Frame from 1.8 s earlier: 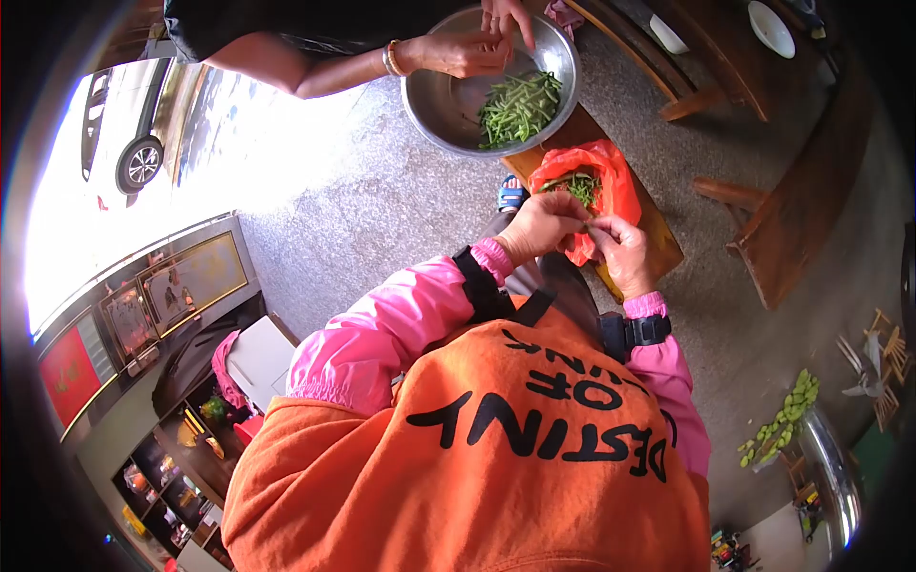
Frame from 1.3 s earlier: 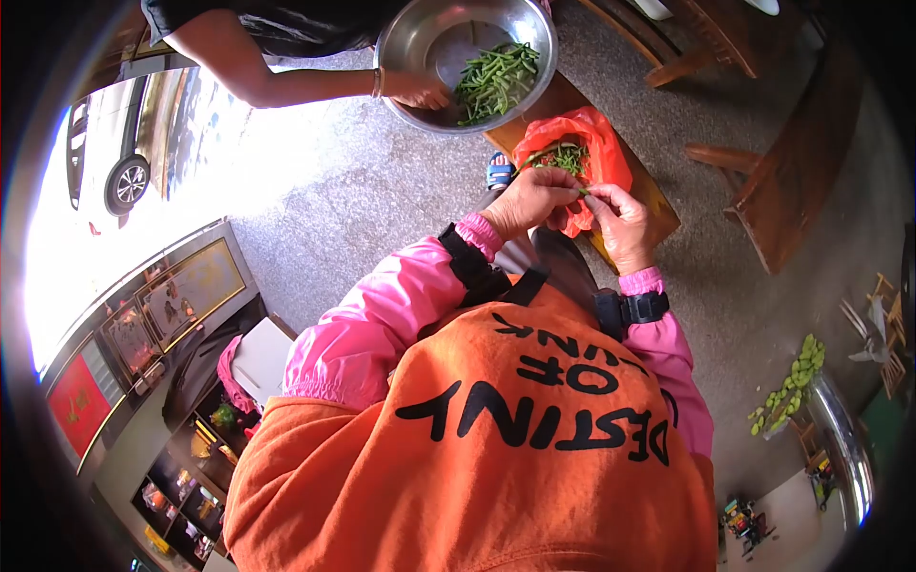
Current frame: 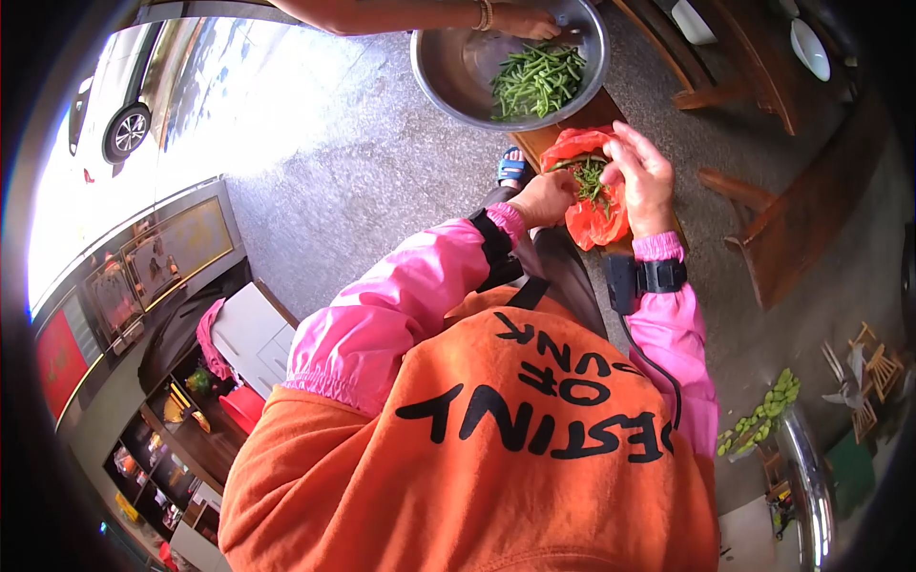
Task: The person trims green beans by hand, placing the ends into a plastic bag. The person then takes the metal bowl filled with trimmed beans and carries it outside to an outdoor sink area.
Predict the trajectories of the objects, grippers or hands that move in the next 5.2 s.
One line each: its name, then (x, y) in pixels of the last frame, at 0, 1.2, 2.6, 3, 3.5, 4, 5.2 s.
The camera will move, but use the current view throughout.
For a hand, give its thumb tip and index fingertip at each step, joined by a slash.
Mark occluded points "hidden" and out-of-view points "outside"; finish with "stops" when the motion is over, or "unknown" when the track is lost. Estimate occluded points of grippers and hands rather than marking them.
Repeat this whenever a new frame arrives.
left hand: (574, 209)/(571, 200) (538, 178)/(536, 168) (433, 124)/(443, 134) (432, 164)/(432, 165) (434, 202)/(434, 202) (447, 226)/(446, 224) (453, 326)/(455, 317)
right hand: (613, 147)/(616, 128) (619, 230)/(616, 224) (638, 271)/(634, 269) (635, 280)/(631, 275) (636, 282)/(631, 281) (629, 301)/(625, 300) (607, 368)/(609, 364)

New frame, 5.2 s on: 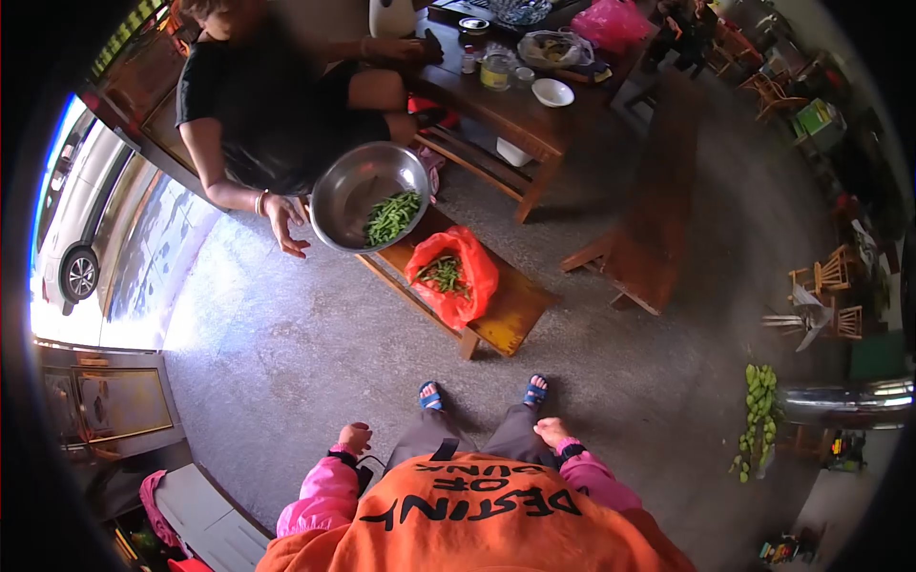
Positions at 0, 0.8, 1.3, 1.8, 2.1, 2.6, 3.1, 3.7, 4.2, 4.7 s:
metal bowl of green beans: (369, 197) (369, 197) (369, 197) (369, 197) (369, 197) (404, 275) (376, 406) (262, 366) (194, 286) (153, 254)
left hand: (373, 432)/(374, 427) (534, 358)/(532, 359) (502, 356)/(500, 358) (465, 427)/(463, 429) (479, 452)/(477, 454) (404, 475)/(408, 476) (348, 494)/(351, 494) (271, 489)/(274, 489) (161, 406)/(166, 409) (114, 282)/(117, 286)
right hand: (533, 427)/(536, 425) (654, 378)/(650, 380) (648, 353)/(645, 355) (613, 355)/(609, 355) (583, 326)/(573, 325) (454, 302)/(454, 300) (393, 409)/(392, 405) (226, 339)/(237, 336) (163, 261)/(165, 264) (132, 232)/(134, 236)

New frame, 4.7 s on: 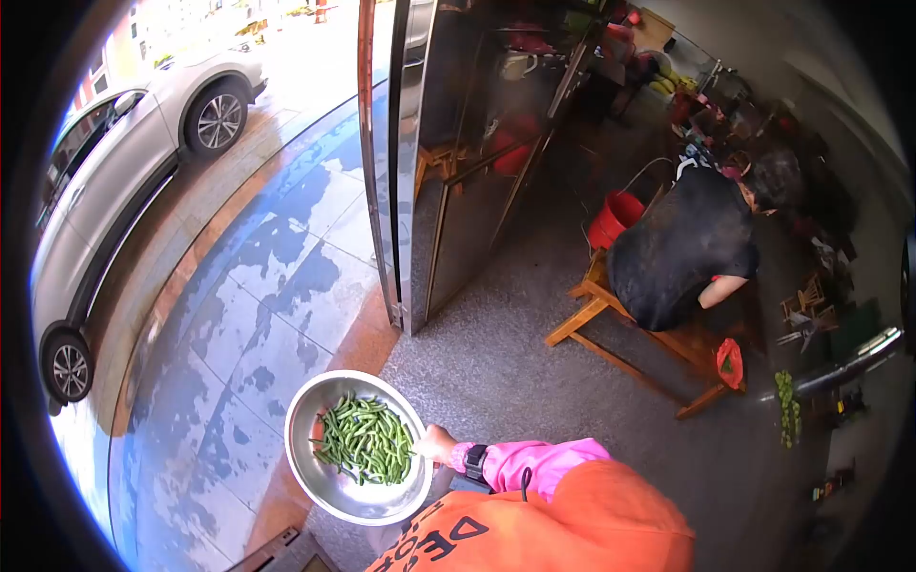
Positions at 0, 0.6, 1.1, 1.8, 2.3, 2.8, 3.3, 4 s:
metal bowl of green beans: (359, 448) (261, 396) (178, 400) (140, 449) (137, 478) (121, 490) (106, 496) hidden
left hand: (323, 528)/(329, 530) (183, 463)/(189, 466) (126, 390)/(118, 379) (100, 430)/(93, 427) (96, 457)/(94, 469) unknown
right hand: (413, 445)/(419, 450) (263, 395)/(270, 400) (152, 371)/(157, 372) (95, 410)/(100, 409) (84, 448)/(86, 451) unknown

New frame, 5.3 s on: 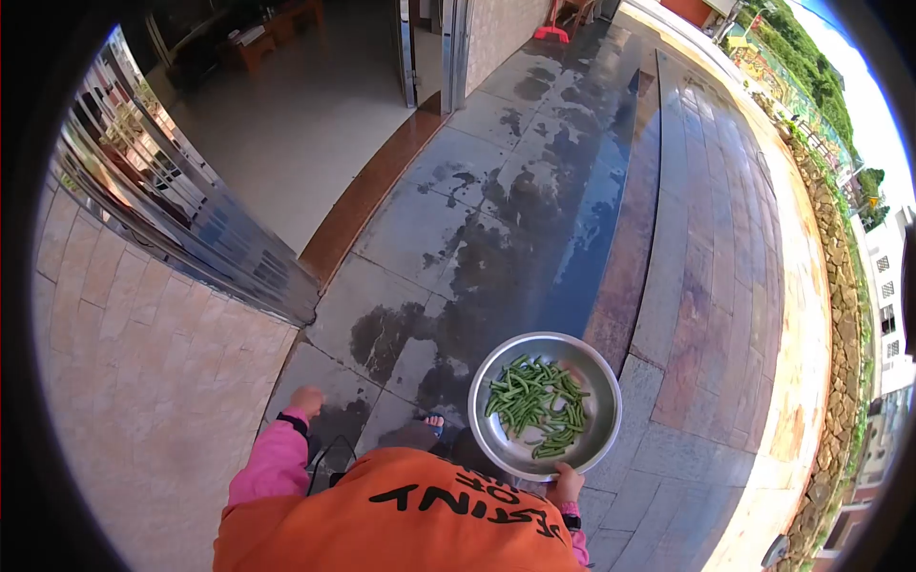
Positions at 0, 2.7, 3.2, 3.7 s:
metal bowl of green beans: (545, 406) (664, 24) (661, 8) outside
right hand: (558, 466)/(564, 460) (671, 26)/(672, 28) (668, 10)/(668, 11) outside/(664, 0)

